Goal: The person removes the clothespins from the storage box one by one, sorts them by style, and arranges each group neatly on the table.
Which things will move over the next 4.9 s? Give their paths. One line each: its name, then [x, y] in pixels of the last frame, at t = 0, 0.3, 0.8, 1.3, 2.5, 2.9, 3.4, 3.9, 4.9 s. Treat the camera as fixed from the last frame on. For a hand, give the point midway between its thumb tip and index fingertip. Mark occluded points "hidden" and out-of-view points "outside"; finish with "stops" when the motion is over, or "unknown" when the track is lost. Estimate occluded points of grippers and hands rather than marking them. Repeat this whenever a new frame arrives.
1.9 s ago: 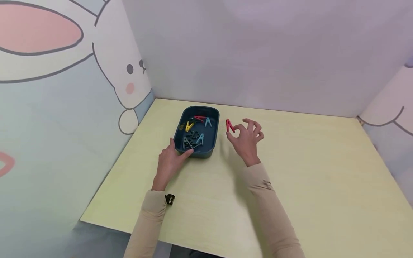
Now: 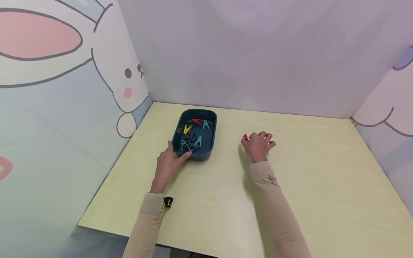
light blue clothespin: [198, 142] [198, 142] [198, 142] [198, 142] hidden hidden [197, 136] [197, 131] [235, 128]
right hand: [249, 143] [235, 130] [215, 134] [203, 137] [197, 141] [197, 141] [197, 143] [200, 138] [237, 134]

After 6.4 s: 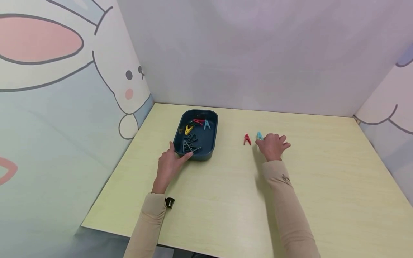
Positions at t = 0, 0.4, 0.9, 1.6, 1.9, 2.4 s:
right hand: [264, 146] [264, 145] [263, 145] [253, 132] [237, 129] [218, 128]

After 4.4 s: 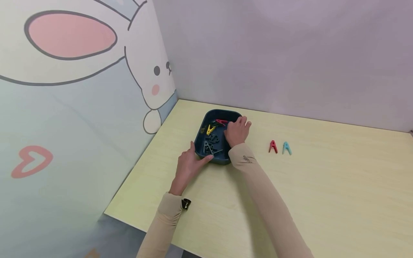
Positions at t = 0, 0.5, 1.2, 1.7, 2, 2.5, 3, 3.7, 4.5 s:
light blue clothespin: hidden hidden [229, 125] [229, 125] [229, 125] [243, 128] [274, 134] [302, 146] [301, 150]
right hand: [229, 130] [227, 129] [224, 135] [224, 132] [227, 132] [241, 137] [272, 142] [299, 152] [299, 157]

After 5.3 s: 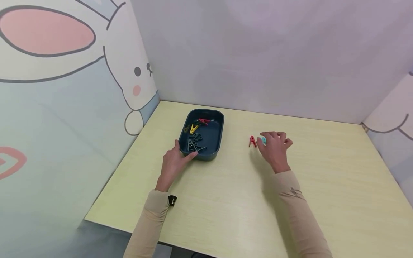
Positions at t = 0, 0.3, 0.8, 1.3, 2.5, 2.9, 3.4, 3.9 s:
right hand: [262, 137] [247, 132] [222, 128] [207, 130] [202, 131] stops

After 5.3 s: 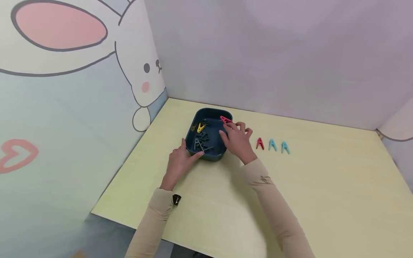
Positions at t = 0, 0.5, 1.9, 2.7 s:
red clothespin: [226, 120] [257, 126] [299, 151] hidden
right hand: [222, 129] [254, 134] [292, 163] [285, 147]

